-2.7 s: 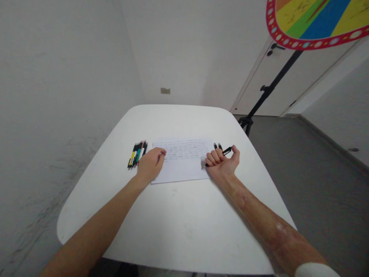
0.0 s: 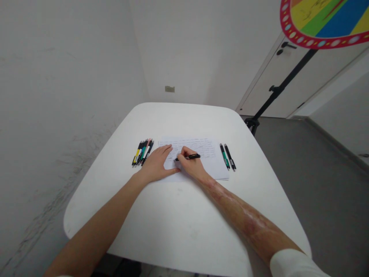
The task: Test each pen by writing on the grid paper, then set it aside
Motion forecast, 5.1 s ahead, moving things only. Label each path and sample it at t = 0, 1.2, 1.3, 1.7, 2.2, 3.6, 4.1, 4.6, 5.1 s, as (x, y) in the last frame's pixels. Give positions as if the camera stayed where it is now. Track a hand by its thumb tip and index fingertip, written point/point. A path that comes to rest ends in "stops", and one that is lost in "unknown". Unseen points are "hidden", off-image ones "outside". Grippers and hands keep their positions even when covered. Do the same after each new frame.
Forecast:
black click pen: (189, 157) (191, 157) (191, 157) (191, 157) (192, 157) (192, 156) (198, 153) (217, 159) (214, 161)
right hand: (179, 156)/(183, 160) (181, 156)/(185, 159) (181, 156)/(185, 159) (181, 156)/(185, 159) (183, 155)/(187, 158) (182, 155)/(187, 159) (185, 151)/(186, 154) (218, 164)/(212, 147) (211, 171)/(210, 152)

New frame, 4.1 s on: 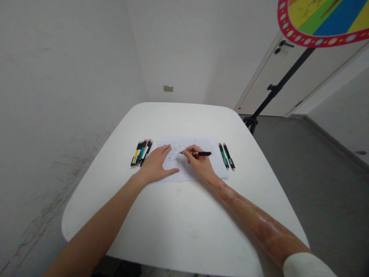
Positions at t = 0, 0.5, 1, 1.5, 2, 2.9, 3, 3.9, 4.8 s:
black click pen: (197, 153) (216, 159) (213, 161) (220, 154) (239, 146) (235, 157) stops
left hand: (178, 170)/(173, 149) (178, 170)/(173, 148) (178, 170)/(173, 149) (177, 170)/(173, 148) (178, 170)/(173, 149) (178, 170)/(174, 149) (178, 168)/(175, 150) (144, 150)/(143, 150) (147, 153)/(143, 155)
right hand: (184, 151)/(185, 154) (217, 163)/(211, 147) (210, 171)/(209, 151) (214, 168)/(220, 142) (238, 149)/(238, 140) (233, 152)/(235, 153) (234, 152)/(236, 151) (208, 168)/(205, 167) (209, 167)/(205, 166)

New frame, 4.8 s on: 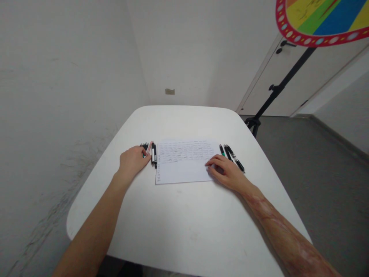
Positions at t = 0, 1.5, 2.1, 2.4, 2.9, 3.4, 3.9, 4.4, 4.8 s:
pink pen barrel: (148, 151) (188, 162) (188, 160) (187, 160) (187, 161) (186, 162) (185, 162) (182, 164) (182, 165)
left hand: (148, 155)/(145, 157) (180, 166)/(178, 162) (178, 163)/(175, 164) (177, 164)/(175, 165) (173, 161)/(173, 169) (179, 166)/(176, 163) (176, 164)/(176, 164) (178, 167)/(178, 161) (180, 168)/(178, 161)
right hand: (209, 168)/(206, 168) (204, 154)/(208, 165) (206, 152)/(208, 163) (205, 153)/(208, 163) (205, 155)/(208, 164) (204, 154)/(207, 164) (202, 156)/(204, 164) (200, 159)/(200, 165) (198, 160)/(195, 161)

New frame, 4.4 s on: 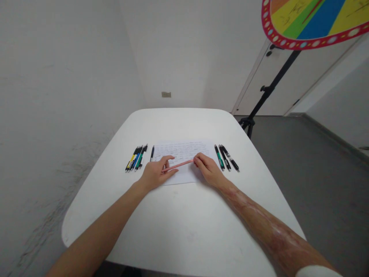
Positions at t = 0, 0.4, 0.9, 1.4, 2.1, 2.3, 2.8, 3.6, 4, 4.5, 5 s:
pink pen barrel: (178, 165) (178, 166) (178, 165) (178, 166) (173, 162) (171, 163) (175, 169) (176, 171) (174, 171) (170, 172) (165, 173)
left hand: (174, 168)/(174, 162) (176, 169)/(175, 163) (174, 167)/(173, 168) (177, 171)/(174, 167) (172, 166)/(170, 167) (171, 165)/(169, 168) (174, 171)/(169, 176) (175, 174)/(170, 176) (174, 172)/(168, 175) (167, 173)/(163, 176) (162, 175)/(159, 177)
right hand: (195, 159)/(196, 166) (193, 160)/(190, 162) (193, 160)/(191, 161) (193, 161)/(191, 161) (195, 160)/(194, 161) (193, 162)/(193, 163) (193, 162)/(191, 161) (193, 162)/(191, 163) (199, 156)/(197, 157) stops

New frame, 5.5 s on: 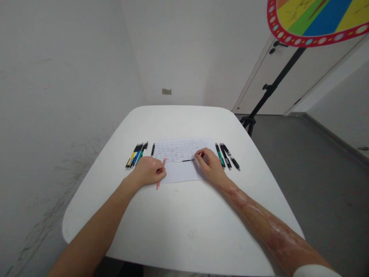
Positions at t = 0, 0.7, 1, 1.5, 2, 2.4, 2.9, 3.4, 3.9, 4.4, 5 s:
pink pen barrel: (161, 174) (159, 184) hidden hidden hidden hidden hidden hidden (161, 176) stops
thin ink refill: (185, 161) (184, 162) (176, 156) (175, 156) (176, 163) stops
left hand: (162, 169)/(156, 174) (176, 164)/(173, 164) (176, 167)/(172, 171) (181, 167)/(178, 171) (185, 168)/(183, 169) (182, 167)/(179, 169) (183, 164)/(180, 165) (180, 163)/(176, 166) (167, 164)/(164, 171) (166, 162)/(163, 170) (164, 162)/(165, 160)
right hand: (197, 155)/(196, 157) (208, 148)/(206, 149) (200, 153)/(199, 155) (194, 158)/(194, 162) (216, 180)/(217, 175) (217, 178)/(215, 176) (196, 164)/(192, 160) (198, 165)/(194, 160) (203, 166)/(202, 161) stops

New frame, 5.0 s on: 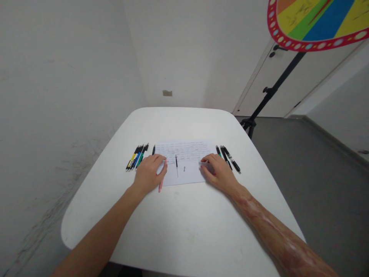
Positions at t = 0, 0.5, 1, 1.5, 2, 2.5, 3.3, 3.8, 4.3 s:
pink pen barrel: (163, 176) (163, 176) (163, 176) (163, 176) (163, 172) (167, 166) (175, 173) (174, 173) (171, 169)
thin ink refill: (177, 165) (177, 165) (177, 165) (177, 165) (176, 160) (185, 156) (194, 159) (189, 165) (187, 165)
left hand: (165, 164)/(166, 162) (159, 161)/(161, 160) (161, 163)/(161, 162) (169, 165)/(161, 169) (165, 168)/(162, 170) (168, 165)/(166, 167) (176, 171)/(177, 173) (175, 172)/(176, 173) (172, 168)/(174, 167)
right hand: (203, 166)/(202, 165) (210, 161)/(206, 160) (207, 162)/(205, 159) (187, 163)/(191, 165) (175, 161)/(179, 159) (184, 155)/(186, 158) (194, 157)/(195, 160) (188, 164)/(188, 165) (186, 171)/(183, 168)

